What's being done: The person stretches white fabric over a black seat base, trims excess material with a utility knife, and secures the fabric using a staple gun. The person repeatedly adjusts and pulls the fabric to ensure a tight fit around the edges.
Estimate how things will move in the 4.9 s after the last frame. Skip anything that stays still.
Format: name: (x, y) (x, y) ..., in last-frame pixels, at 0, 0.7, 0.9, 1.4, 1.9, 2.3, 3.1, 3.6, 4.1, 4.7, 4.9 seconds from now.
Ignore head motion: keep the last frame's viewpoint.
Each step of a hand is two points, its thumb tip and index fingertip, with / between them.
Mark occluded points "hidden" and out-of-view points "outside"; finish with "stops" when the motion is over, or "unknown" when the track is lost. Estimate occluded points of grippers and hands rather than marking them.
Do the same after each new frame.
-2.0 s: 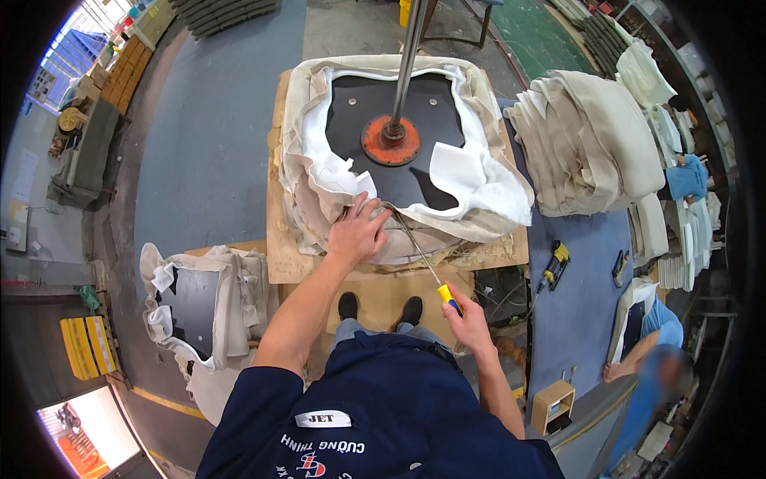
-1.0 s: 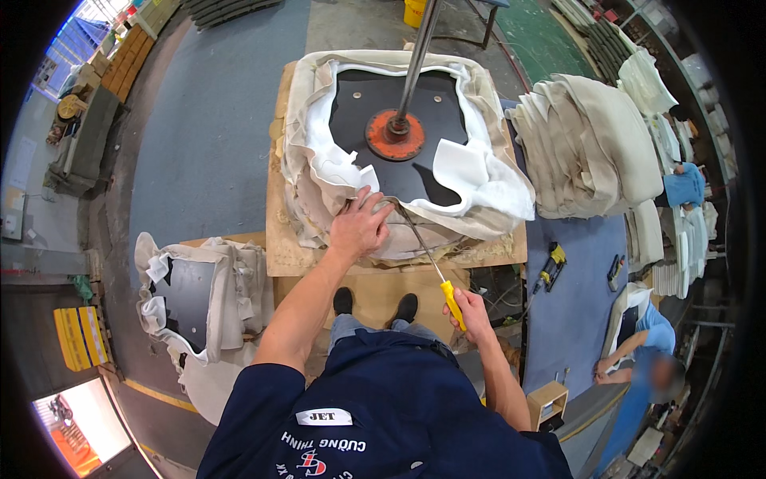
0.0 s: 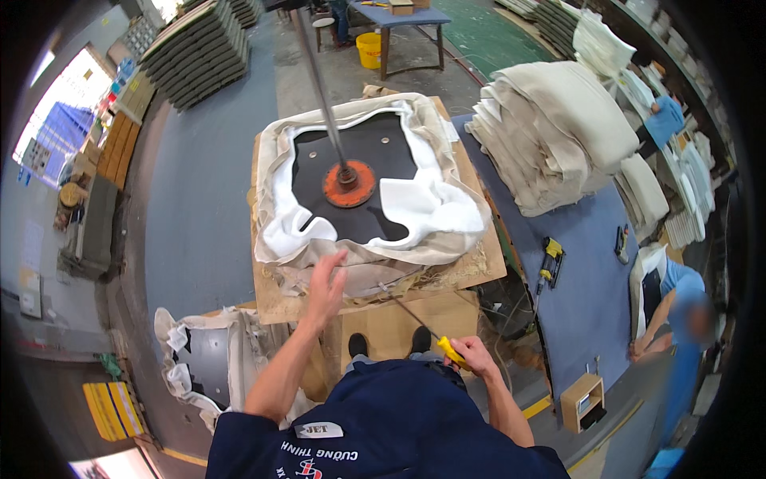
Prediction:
long yellow-handled screwdriver tool: (431, 333) (407, 260) (349, 229) (345, 229) (356, 236) (363, 231) (352, 233) (354, 243) (351, 257) (373, 263) (369, 238)
black seat base with white padding and beige fabric: (359, 192) (359, 192) (334, 191) (332, 186) (330, 189) (328, 190) (328, 187) (327, 183) (328, 180) (312, 183) (318, 182)
left hand: (344, 273)/(348, 257) (318, 380)/(313, 366) (356, 275)/(354, 254) (353, 260)/(347, 253) (367, 266)/(361, 260) (370, 261)/(365, 260) (366, 266)/(364, 263) (352, 275)/(350, 255) (339, 273)/(336, 256) (337, 261)/(328, 244) (328, 271)/(327, 266)
right hand: (451, 339)/(443, 354) (411, 311)/(401, 294) (369, 263)/(364, 246) (368, 256)/(369, 246) (376, 261)/(375, 248) (376, 252)/(376, 243) (374, 259)/(376, 247) (376, 271)/(376, 256) (377, 280)/(372, 264) (376, 276)/(369, 262) (383, 267)/(380, 257)

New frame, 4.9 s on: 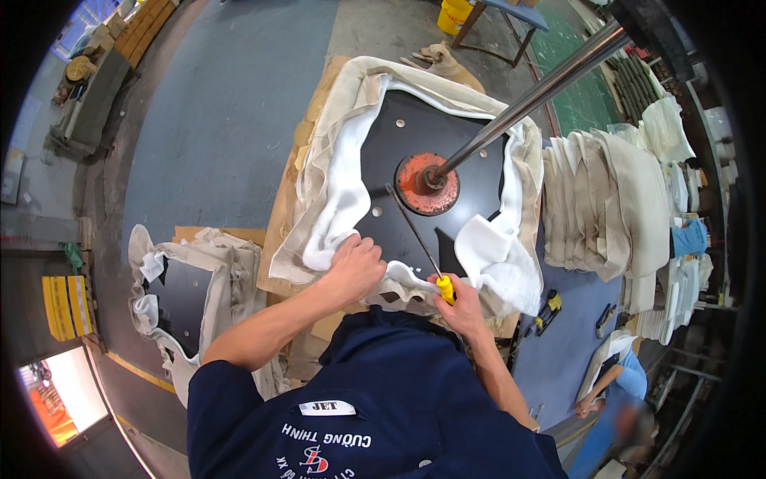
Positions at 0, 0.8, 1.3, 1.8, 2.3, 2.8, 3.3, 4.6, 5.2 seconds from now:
long yellow-handled screwdriver tool: (430, 257) (431, 292) (466, 252) (411, 228) (463, 250) (565, 315) (545, 315) (483, 262) (479, 262)
black seat base with white padding and beige fabric: (419, 192) (425, 192) (420, 195) (420, 195) (423, 194) (430, 197) (416, 191) (441, 204) (444, 205)
square wooden turntable board: (266, 275) (266, 275) (266, 275) (266, 275) (266, 275) (486, 346) (444, 321) (418, 334) (418, 334)
left hand: (373, 278)/(372, 271) (391, 297)/(395, 293) (394, 310)/(401, 300) (399, 307)/(404, 300) (387, 294)/(392, 286) (347, 253)/(343, 237) (349, 250)/(330, 231) (438, 276)/(424, 263) (436, 293)/(422, 286)
right hand: (434, 297)/(434, 283) (459, 309)/(461, 299) (457, 292)/(460, 286) (390, 253)/(398, 244) (429, 268)/(429, 262) (530, 307)/(529, 296) (528, 317)/(521, 311) (472, 292)/(476, 290) (469, 291)/(474, 291)

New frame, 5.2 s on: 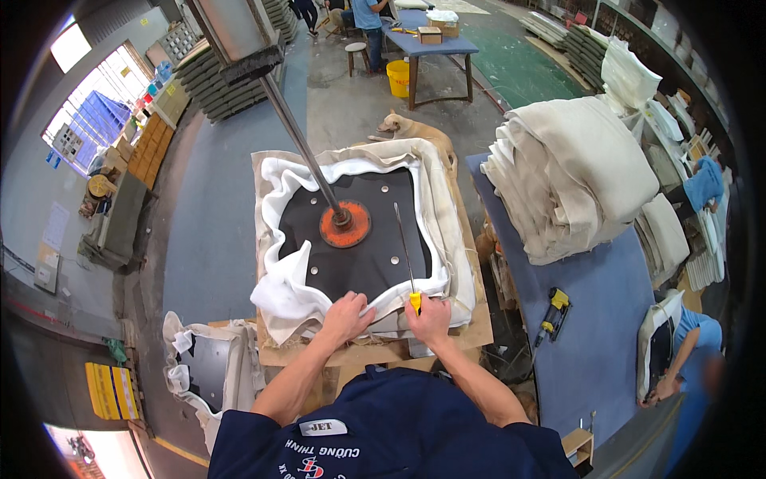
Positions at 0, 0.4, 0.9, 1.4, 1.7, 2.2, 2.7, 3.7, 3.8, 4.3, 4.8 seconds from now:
long yellow-handled screwdriver tool: (410, 275) (447, 301) (463, 347) (461, 334) (463, 324) (457, 307) (454, 344) (449, 347) (448, 348) (454, 347) (480, 349)
square wooden turntable board: (375, 352) (375, 352) (375, 352) (375, 352) (375, 352) (375, 352) (375, 352) (375, 352) (375, 352) (375, 352) (320, 346)
left hand: (375, 311)/(361, 308) (396, 312)/(388, 284) (409, 292)/(397, 283) (406, 282)/(393, 285) (405, 283)/(392, 286) (402, 287)/(390, 291) (398, 288)/(387, 292) (393, 287)/(384, 291) (393, 287)/(383, 292) (391, 288)/(382, 291) (391, 334)/(388, 328)
right hand: (407, 304)/(417, 304) (436, 324)/(438, 314) (477, 379)/(480, 353) (483, 365)/(481, 341) (491, 350)/(483, 329) (489, 326)/(477, 307) (471, 368)/(472, 349) (468, 370)/(471, 355) (469, 367)/(465, 363) (472, 364)/(455, 369) (489, 357)/(475, 369)

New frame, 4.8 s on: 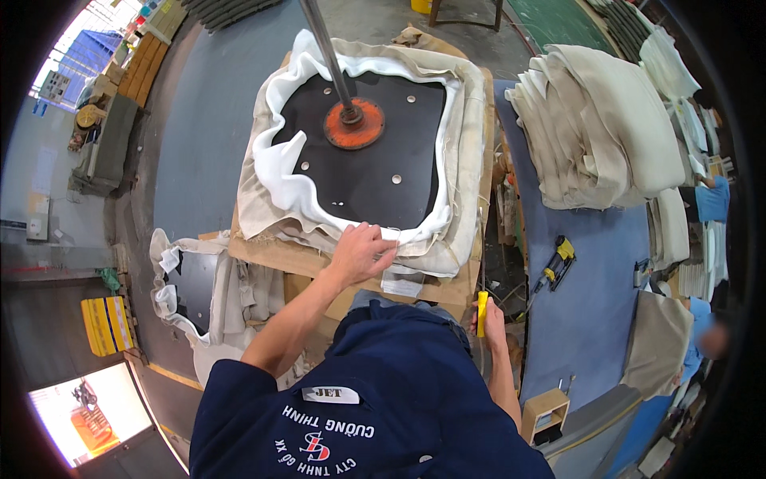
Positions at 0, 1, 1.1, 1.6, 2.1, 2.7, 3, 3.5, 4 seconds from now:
long yellow-handled screwdriver tool: (482, 285) (379, 194) (376, 190) (454, 196) (501, 269) (424, 263) (415, 249) (423, 228) (433, 249)
black seat base with white padding and beige fabric: (361, 148) (356, 152) (354, 153) (355, 150) (358, 151) (346, 152) (344, 155) stops
square wooden turntable board: (311, 263) (296, 257) (295, 257) (294, 252) (428, 244) (361, 266) stops
left hand: (393, 255)/(390, 248) (400, 263)/(405, 237) (397, 263)/(401, 237) (379, 263)/(383, 239) (339, 203)/(327, 189) (357, 207)/(344, 178) (354, 204)/(343, 176) (359, 203)/(345, 178) (362, 205)/(349, 178)
right hand: (491, 296)/(473, 305) (420, 215)/(417, 203) (418, 214)/(416, 202) (450, 229)/(456, 222) (495, 299)/(501, 293) (453, 298)/(449, 273) (448, 278)/(440, 254) (455, 235)/(454, 227) (463, 256)/(457, 260)

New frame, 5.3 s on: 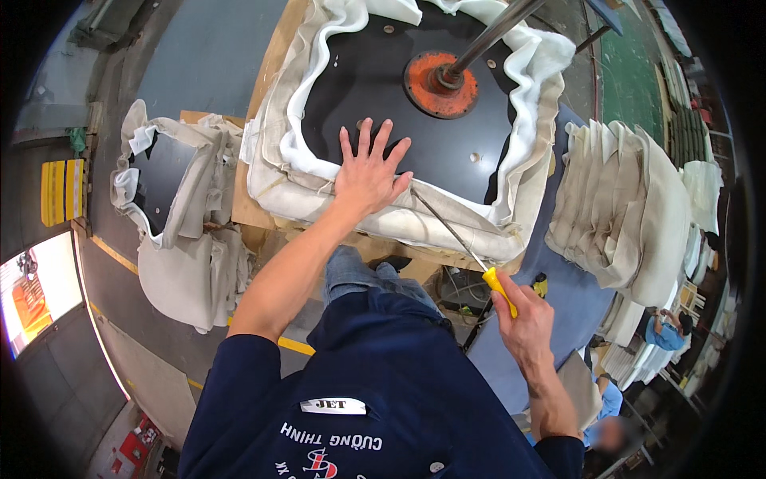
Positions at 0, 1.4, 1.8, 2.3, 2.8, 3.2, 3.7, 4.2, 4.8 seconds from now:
long yellow-handled screwdriver tool: (475, 259) (447, 269) (448, 264) (444, 262) (434, 247) (429, 258) (403, 280) (391, 152) (392, 141)
black seat base with white padding and beige fabric: (413, 114) (421, 107) (419, 108) (419, 104) (426, 103) (433, 106) (433, 106) (431, 104) (427, 104)
left hand: (408, 176)/(406, 140) (407, 173)/(406, 140) (405, 176)/(405, 141) (402, 174)/(403, 141) (399, 171)/(402, 140) (395, 178)/(406, 174) (294, 248)/(304, 244) (399, 197)/(402, 172) (402, 195)/(402, 179)
right hand: (498, 296)/(503, 271) (457, 305)/(450, 294) (471, 291)/(460, 282) (453, 298)/(459, 283) (451, 271)/(435, 281) (452, 282)/(439, 282) (435, 292)/(433, 291) (415, 194)/(422, 176) (411, 181)/(412, 162)

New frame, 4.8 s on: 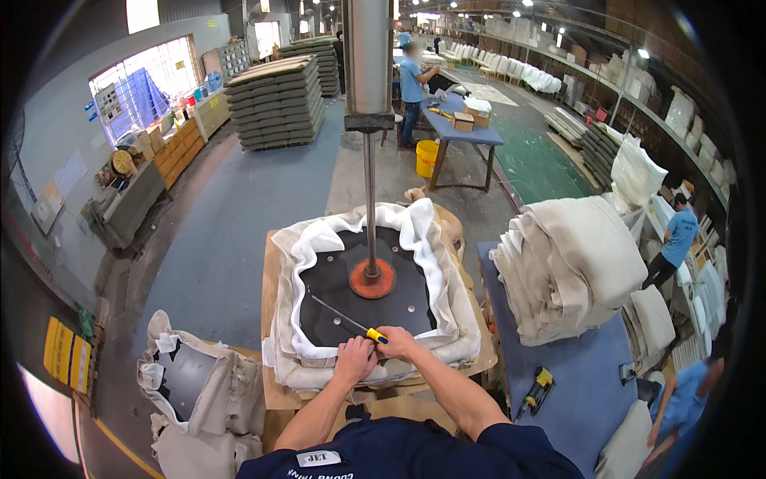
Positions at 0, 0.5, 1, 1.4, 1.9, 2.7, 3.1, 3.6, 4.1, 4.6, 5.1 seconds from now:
long yellow-handled screwdriver tool: (357, 325) (354, 330) (356, 329) (381, 325) (398, 304) (409, 326) (455, 335) (467, 385) (429, 385) (422, 364) (415, 355)
black seat base with white padding and beige fabric: (369, 293) (374, 293) (362, 296) (360, 299) (355, 300) (354, 299) (363, 295) (364, 298) (362, 300) (358, 295) (355, 293)
square wooden turntable board: (378, 394) (378, 394) (378, 394) (378, 394) (378, 394) (378, 394) (369, 391) (323, 378) (418, 376) (395, 378) (382, 379)
left hand: (375, 356)/(371, 346) (370, 357)/(368, 348) (370, 359)/(367, 349) (376, 365)/(371, 362) (376, 362)/(370, 363) (373, 363)/(368, 362) (354, 354)/(352, 354) (384, 367)/(384, 355) (364, 367)/(369, 352) (331, 351)/(330, 335) (313, 337)/(310, 324)
right hand: (378, 345)/(375, 334) (375, 352)/(371, 338) (371, 348)/(373, 339) (391, 349)/(392, 347) (361, 323)/(362, 319) (378, 342)/(379, 338) (422, 347)/(420, 343) (467, 408)/(471, 401) (454, 407)/(452, 388) (451, 377)/(443, 363) (444, 363)/(434, 352)

